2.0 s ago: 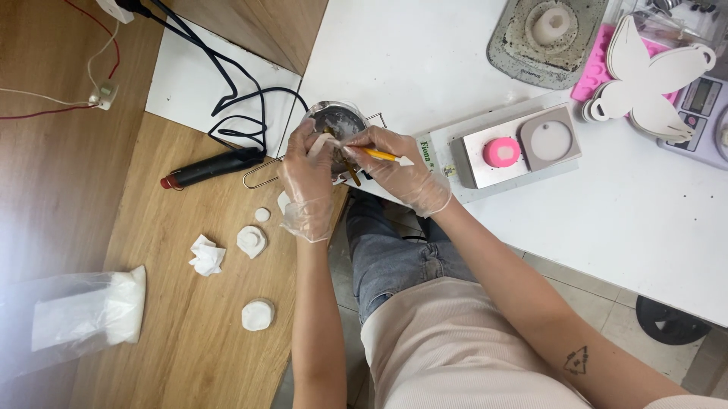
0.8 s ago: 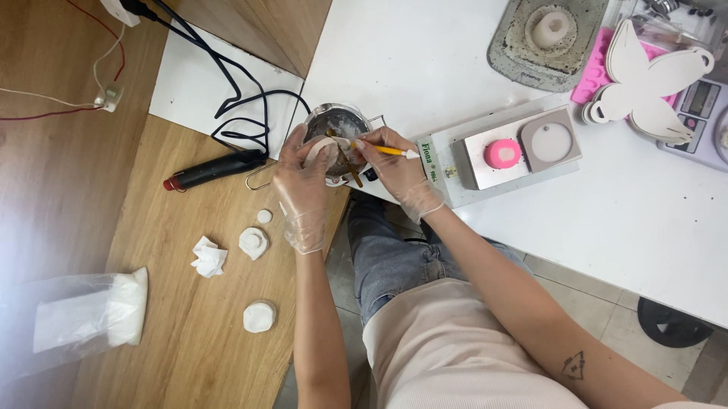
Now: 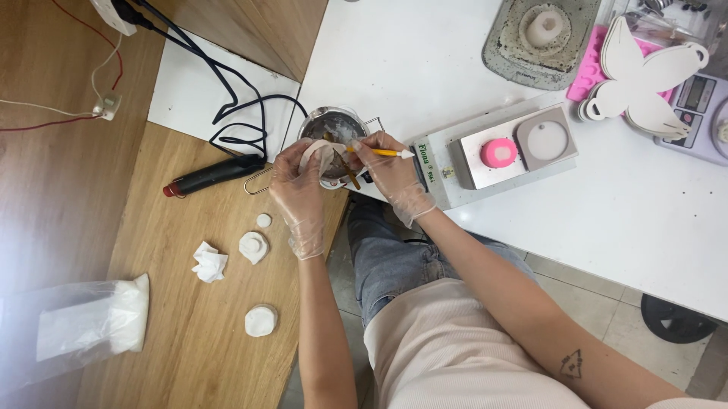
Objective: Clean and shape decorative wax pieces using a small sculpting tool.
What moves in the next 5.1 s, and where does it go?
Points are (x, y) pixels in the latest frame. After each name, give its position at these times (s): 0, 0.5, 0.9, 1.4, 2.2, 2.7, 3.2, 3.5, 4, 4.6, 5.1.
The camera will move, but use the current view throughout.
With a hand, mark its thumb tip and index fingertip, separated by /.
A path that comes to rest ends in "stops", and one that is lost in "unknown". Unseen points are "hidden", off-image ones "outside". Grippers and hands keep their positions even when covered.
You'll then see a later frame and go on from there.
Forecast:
round white wax piece: (318, 155) (316, 153) (314, 159) (312, 166) (315, 163) (308, 165) (313, 166) (315, 168) (319, 169) (328, 166) (325, 167)
yellow sculpting tool with white tips: (375, 151) (382, 141) (378, 142) (377, 164) (361, 210) (356, 214) (351, 213) (350, 217) (352, 199) (352, 191) (356, 194)
left hand: (318, 154)/(307, 144) (321, 153)/(310, 142) (314, 157)/(303, 145) (286, 166)/(289, 162) (307, 176)/(302, 164) (313, 178)/(291, 162) (310, 183)/(308, 172) (307, 183)/(313, 182) (309, 177)/(317, 178) (320, 165)/(320, 168) (311, 161)/(309, 162)
right hand: (358, 145)/(356, 148) (361, 132)/(363, 142) (358, 133)/(358, 144) (360, 160)/(357, 159) (346, 204)/(344, 194) (343, 209)/(342, 194) (336, 210)/(333, 193) (336, 213)/(332, 194) (339, 193)/(337, 178) (338, 185)/(340, 174) (344, 189)/(343, 178)

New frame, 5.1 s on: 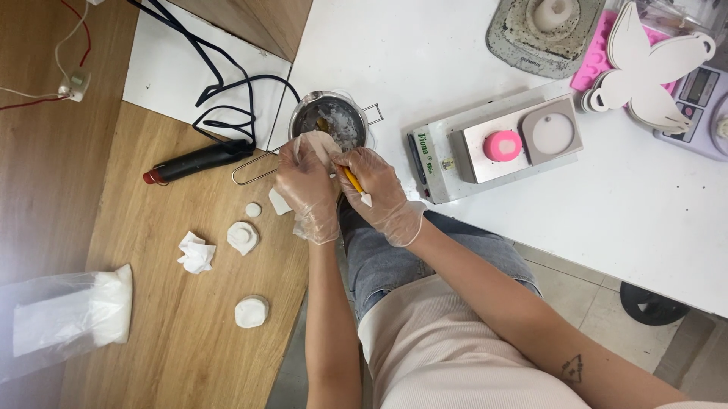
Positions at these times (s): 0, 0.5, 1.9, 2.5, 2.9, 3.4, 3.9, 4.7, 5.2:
yellow sculpting tool with white tips: (351, 177) (353, 172) (346, 161) (345, 169) (347, 169) (347, 165) (352, 162) stops
right hand: (339, 172)/(338, 160) (342, 167)/(339, 153) (331, 159)/(333, 150) (329, 168)/(332, 158) (332, 168)/(335, 158) (334, 164)/(336, 155) (335, 161)/(338, 150) (342, 157)/(343, 147) (341, 158)/(343, 148)

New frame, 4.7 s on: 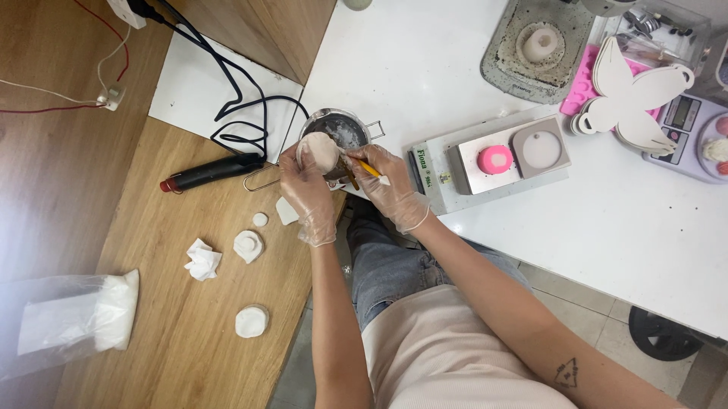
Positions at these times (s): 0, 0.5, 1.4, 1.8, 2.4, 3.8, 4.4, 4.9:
left hand: (307, 148)/(306, 146) (306, 153)/(306, 156) (324, 154)/(306, 141) (327, 161)/(314, 150) (327, 159)/(315, 146) stops

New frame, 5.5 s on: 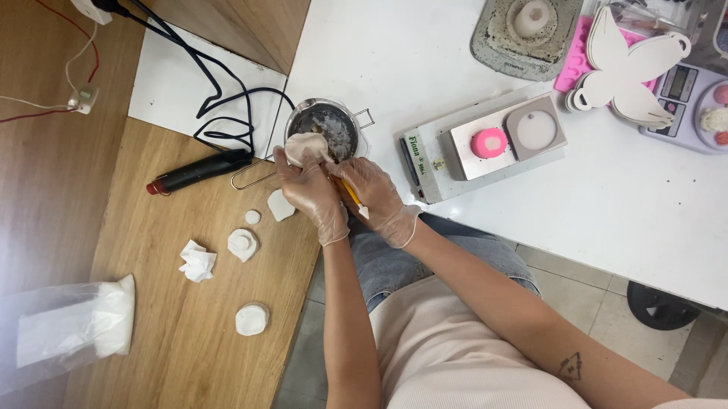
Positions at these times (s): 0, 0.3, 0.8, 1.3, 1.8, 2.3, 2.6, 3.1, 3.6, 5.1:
yellow sculpting tool with white tips: (348, 187) (349, 182) (347, 182) (340, 189) (349, 180) (349, 187) (353, 184) (358, 185) (357, 188) (358, 175)
left hand: (307, 153)/(277, 150) (317, 157)/(288, 151) (308, 155)/(278, 140) (303, 151)/(297, 141) (314, 153)/(307, 146) (304, 160)/(293, 153) (303, 156)/(294, 151) (300, 156)/(289, 145) (309, 154)/(304, 147) (315, 156)/(306, 148)
right hand: (341, 190)/(331, 163) (340, 183)/(334, 160) (339, 180)/(332, 160) (329, 189)/(325, 165) (335, 171)/(336, 159) (338, 181)/(331, 165) (339, 175)/(337, 162) (345, 179)/(341, 167) (343, 179)/(339, 166) (340, 168)/(340, 158)

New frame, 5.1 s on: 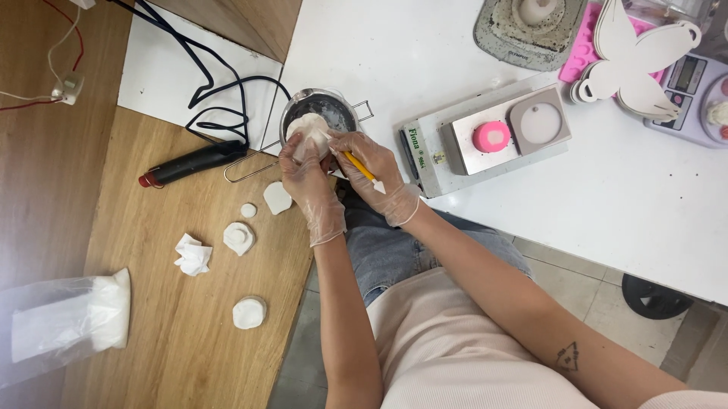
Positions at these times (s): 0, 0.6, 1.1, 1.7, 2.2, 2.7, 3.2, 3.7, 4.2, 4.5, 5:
yellow sculpting tool with white tips: (355, 162) (359, 166) (358, 158) (358, 160) (359, 155) (365, 154) (357, 142) (353, 135) (360, 144) (363, 140) (366, 133)
left hand: (310, 143)/(301, 135) (307, 148)/(302, 136) (305, 146)/(298, 136) (308, 142)/(297, 130) (305, 140)/(291, 123) (309, 143)/(296, 126) (313, 143)/(284, 104) (310, 142)/(281, 115) (309, 143)/(295, 126) (313, 144)/(302, 129) (314, 140)/(305, 126)
right hand: (337, 155)/(336, 145) (337, 158)/(339, 149) (339, 153)/(338, 142) (343, 153)/(343, 142) (341, 152)/(339, 141) (347, 149)/(347, 142) (332, 140)/(330, 131) (333, 131)/(331, 129) (338, 142)/(337, 136) (341, 135)/(341, 131) (341, 122)/(345, 125)

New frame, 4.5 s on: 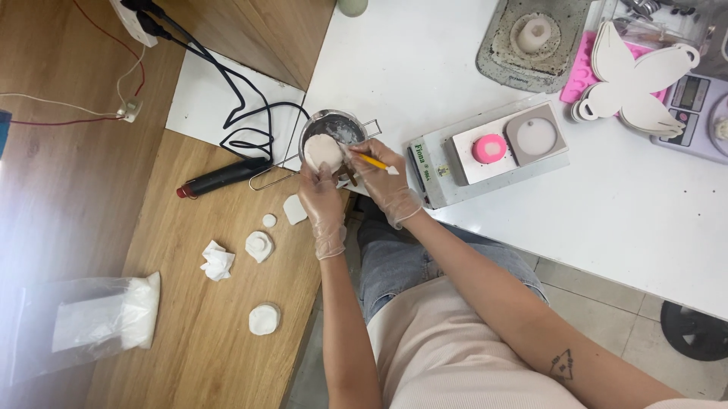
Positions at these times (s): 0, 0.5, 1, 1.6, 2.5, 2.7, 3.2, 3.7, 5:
left hand: (325, 163)/(316, 151) (326, 160)/(319, 148) (322, 160)/(313, 147) (308, 161)/(305, 151) (305, 152)/(296, 140) (307, 155)/(294, 144) (306, 153)/(298, 149) (313, 147)/(305, 147) (303, 170)/(304, 168)
right hand: (349, 156)/(349, 152) (349, 143)/(352, 147) (339, 140)/(341, 143) (348, 146)/(353, 153) (351, 151)/(347, 147) (351, 151)/(350, 145) (349, 143)/(349, 151) (345, 141)/(347, 145) (343, 156)/(346, 151)

